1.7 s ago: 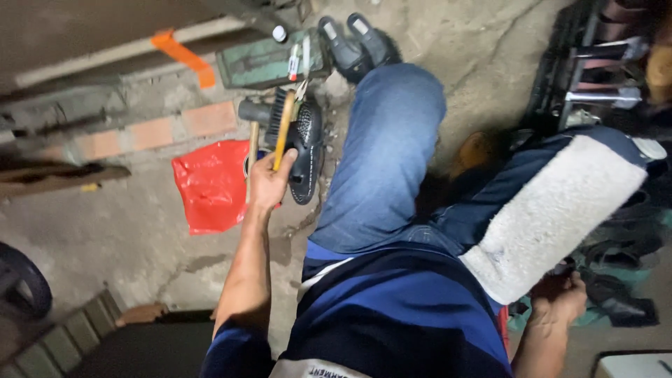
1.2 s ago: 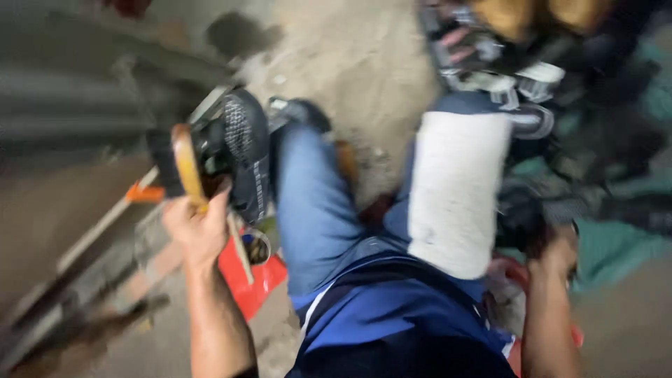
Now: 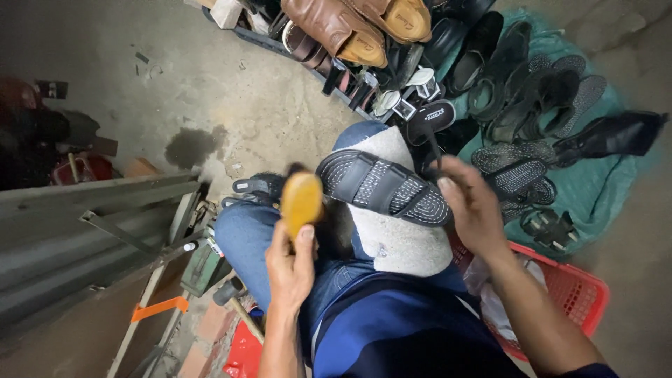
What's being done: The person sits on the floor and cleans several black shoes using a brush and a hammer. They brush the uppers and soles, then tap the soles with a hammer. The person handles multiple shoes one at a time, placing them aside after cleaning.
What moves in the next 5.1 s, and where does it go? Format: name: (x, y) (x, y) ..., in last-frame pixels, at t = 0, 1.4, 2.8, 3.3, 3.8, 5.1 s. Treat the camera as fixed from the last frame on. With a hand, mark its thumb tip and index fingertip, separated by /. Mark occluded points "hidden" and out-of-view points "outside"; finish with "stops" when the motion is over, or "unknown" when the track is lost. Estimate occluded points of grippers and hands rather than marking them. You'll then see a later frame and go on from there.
yellow wooden shoe brush: (301, 205) (334, 175) (391, 240) (342, 201) (311, 181) (321, 171)
black strapped sandal with white stitching: (383, 188) (371, 188) (387, 193) (403, 198) (398, 197) (358, 177)
left hand: (306, 228)/(311, 233) (336, 200)/(315, 175) (372, 268)/(364, 233) (340, 230)/(320, 199) (313, 203)/(292, 178) (322, 193)/(304, 170)
right hand: (443, 181)/(440, 159) (374, 168)/(357, 166) (367, 247)/(371, 240) (360, 234)/(366, 221) (363, 227)/(367, 197) (385, 176)/(368, 165)

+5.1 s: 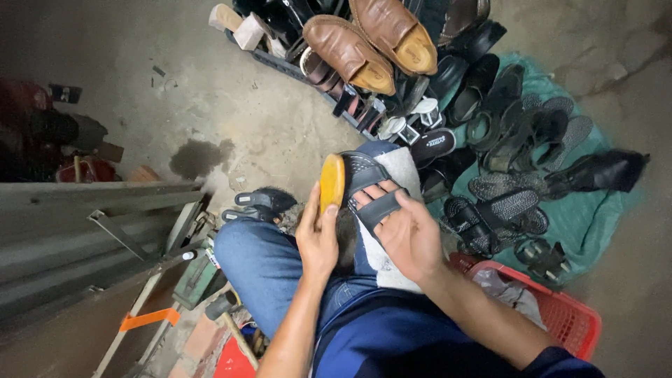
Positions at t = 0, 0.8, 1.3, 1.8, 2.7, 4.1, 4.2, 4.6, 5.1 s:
yellow wooden shoe brush: (332, 185) (352, 211) (344, 184) (389, 232) (354, 183) (342, 187) (363, 203) (390, 208) (208, 251)
black strapped sandal with white stitching: (370, 191) (377, 204) (382, 201) (384, 190) (396, 184) (430, 194) (427, 197) (427, 194) (402, 174)
left hand: (332, 205)/(316, 183) (354, 232)/(335, 204) (345, 205)/(326, 177) (377, 255)/(373, 224) (353, 213)/(331, 176) (346, 208)/(327, 180) (363, 229)/(348, 198) (386, 235)/(371, 200) (234, 267)/(191, 262)
right hand: (396, 191)/(379, 180) (382, 204)/(372, 184) (393, 186)/(379, 166) (384, 206)/(389, 161) (400, 163)/(409, 142) (470, 199)/(473, 186) (462, 196)/(466, 180) (462, 185)/(448, 167) (462, 194)/(433, 159)

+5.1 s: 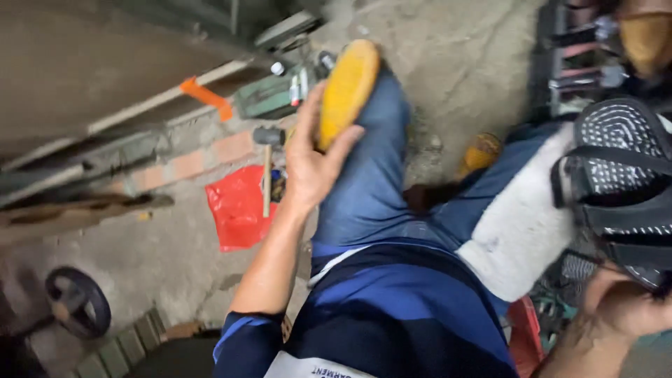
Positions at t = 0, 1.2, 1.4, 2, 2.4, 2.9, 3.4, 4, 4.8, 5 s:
yellow wooden shoe brush: (348, 90) (285, 182) stops
black strapped sandal with white stitching: (622, 189) (579, 178) (617, 208) (561, 160) (603, 171) (646, 210) (618, 225) (617, 232) (601, 244) (595, 239)
rubber mallet with wooden handle: (269, 146) (271, 144) (273, 147) (272, 114) (580, 224) (557, 239) (543, 226) (553, 177) (558, 131) (505, 79)
left hand: (358, 130)/(322, 86) (264, 162)/(258, 163) (275, 160)/(273, 162) (279, 142)/(289, 149) (577, 235)/(602, 219) (606, 253)/(614, 254) (556, 230)/(541, 244) (562, 190)/(532, 199) (567, 151)/(543, 175) (515, 108)/(519, 121)
right hand: outside (628, 238)/(626, 192) (634, 280)/(655, 248) (574, 212)/(598, 175) (601, 231)/(635, 201) (642, 263)/outside (623, 283)/(652, 257) (623, 285)/(656, 259) (619, 289)/(636, 268) (614, 290)/(631, 269)

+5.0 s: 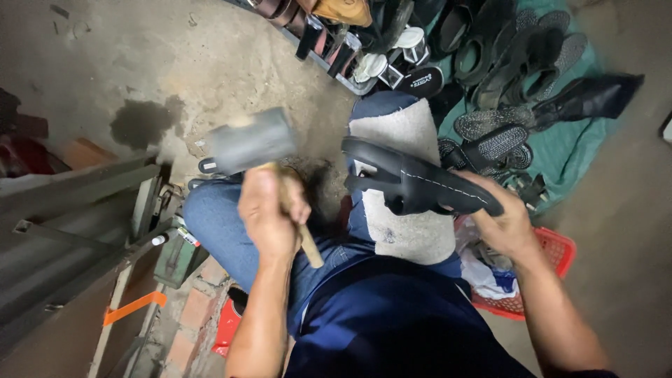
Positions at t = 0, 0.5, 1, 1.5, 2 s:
black strapped sandal with white stitching: (418, 181) (430, 167) (401, 174) (384, 173) (385, 167)
rubber mallet with wooden handle: (255, 149) (282, 144) (266, 156) (313, 170) (258, 167)
left hand: (265, 175)/(279, 177) (287, 168)/(308, 166) (276, 182)/(302, 196) (319, 197)/(328, 192) (277, 194)/(296, 212)
right hand: (459, 204)/(455, 179) (461, 190)/(459, 177) (448, 206)/(431, 206) (437, 193)/(415, 203) (427, 195)/(425, 176)

